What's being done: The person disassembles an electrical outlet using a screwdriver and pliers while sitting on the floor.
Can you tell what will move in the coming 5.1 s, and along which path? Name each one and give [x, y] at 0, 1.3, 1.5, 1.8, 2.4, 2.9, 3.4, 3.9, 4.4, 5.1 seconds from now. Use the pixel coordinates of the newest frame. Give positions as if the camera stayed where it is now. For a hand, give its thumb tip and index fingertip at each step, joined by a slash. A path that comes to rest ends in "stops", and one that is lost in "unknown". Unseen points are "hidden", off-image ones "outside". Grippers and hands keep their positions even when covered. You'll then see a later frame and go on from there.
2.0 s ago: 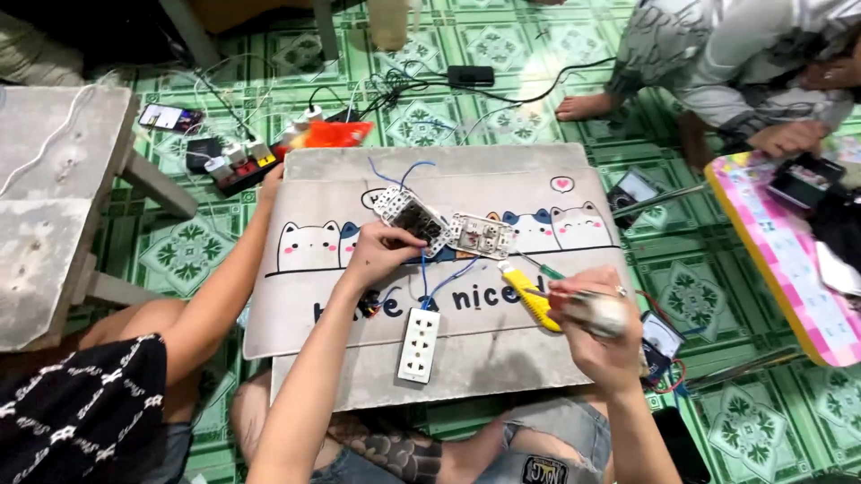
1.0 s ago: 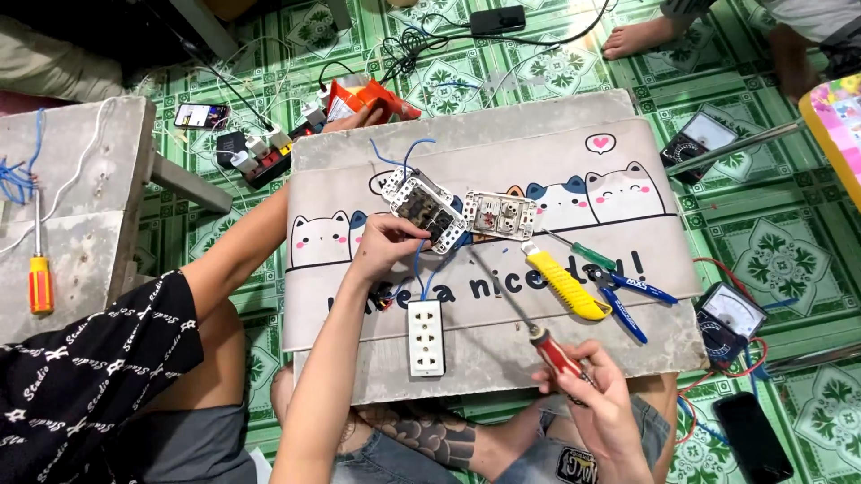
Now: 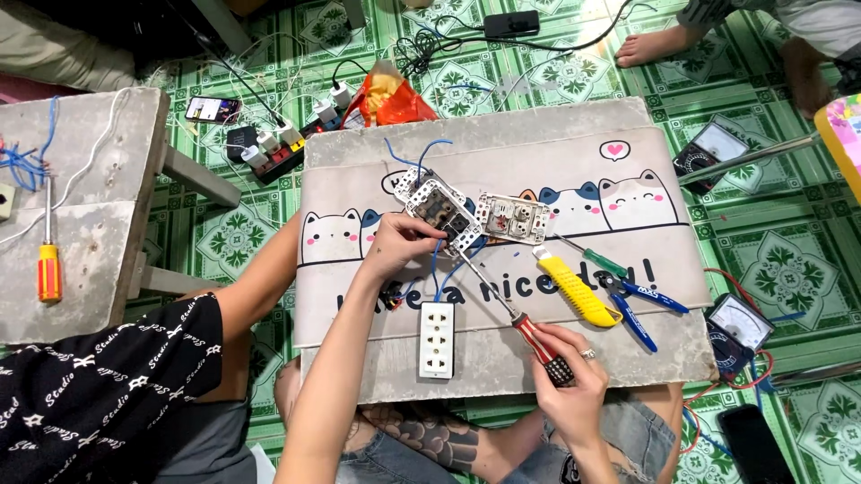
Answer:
right hand: [534, 353]/[534, 330] [536, 348]/[550, 331] [532, 350]/[541, 328] [529, 347]/[540, 328] [533, 348]/[536, 327] [519, 349]/[528, 329] [515, 349]/[522, 324] [519, 349]/[527, 319] [517, 350]/[522, 320] [517, 344]/[519, 321]

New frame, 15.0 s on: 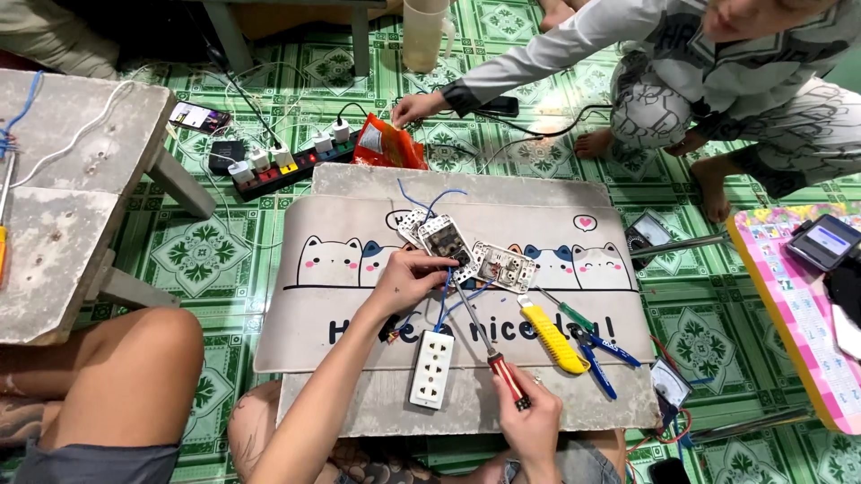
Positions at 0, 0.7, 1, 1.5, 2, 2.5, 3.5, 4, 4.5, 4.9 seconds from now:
screwdriver with red, white and black handle: [495, 359] [501, 355] [489, 355] [499, 349] [512, 354] [522, 367] [511, 358] stops
white outlet module with black back: [449, 247] [449, 247] [447, 244] [447, 240] [457, 251] [445, 257] [456, 262] [462, 262] [477, 274] [474, 277]
left hand: [446, 274]/[457, 263] [450, 265]/[455, 263] [448, 261]/[451, 258] [446, 256]/[454, 250] [458, 277]/[464, 268] [430, 284]/[441, 269] [436, 277]/[447, 273] [444, 284]/[457, 270] [461, 294]/[460, 285] [456, 294]/[459, 290]
right hand: [495, 382]/[504, 362] [500, 378]/[518, 357] [488, 381]/[502, 360] [498, 374]/[512, 353] [506, 375]/[522, 354] [519, 383]/[530, 367] [508, 381]/[522, 361] stops

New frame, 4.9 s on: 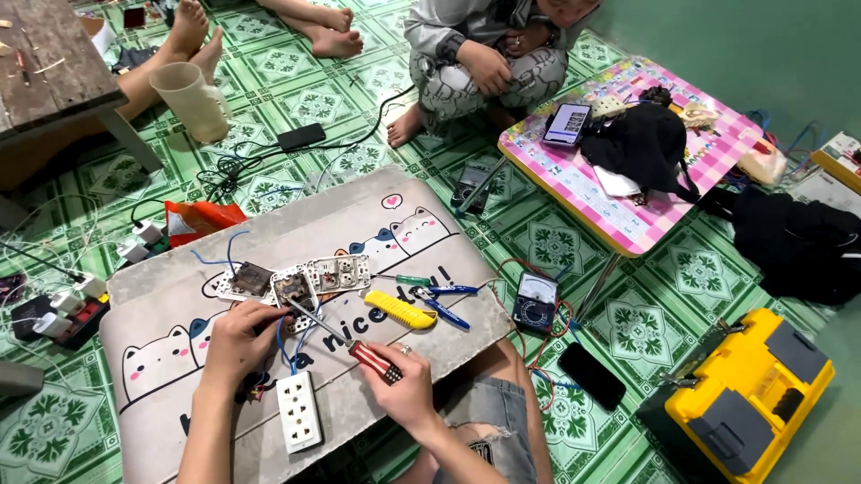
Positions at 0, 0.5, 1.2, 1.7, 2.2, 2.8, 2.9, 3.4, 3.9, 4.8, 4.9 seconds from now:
screwdriver with red, white and black handle: [355, 347] [353, 344] [353, 343] [351, 344] [355, 345] [357, 344] [356, 342] [353, 346] [391, 363] [384, 365] [383, 365]
white outlet module with black back: [296, 297] [297, 302] [304, 312] [299, 313] [292, 318] [292, 318] [292, 317] [299, 319] [294, 316] stops
left hand: [286, 320]/[287, 315] [290, 324]/[290, 321] [303, 332]/[301, 326] stops
right hand: [361, 367]/[363, 344] [357, 363]/[364, 341] [358, 363]/[363, 340] [358, 364]/[362, 343] [361, 360]/[366, 341] [360, 364]/[370, 339] [362, 363]/[372, 337] [360, 366]/[365, 344] [400, 380]/[401, 360] [395, 382]/[393, 360] [395, 382]/[393, 359]

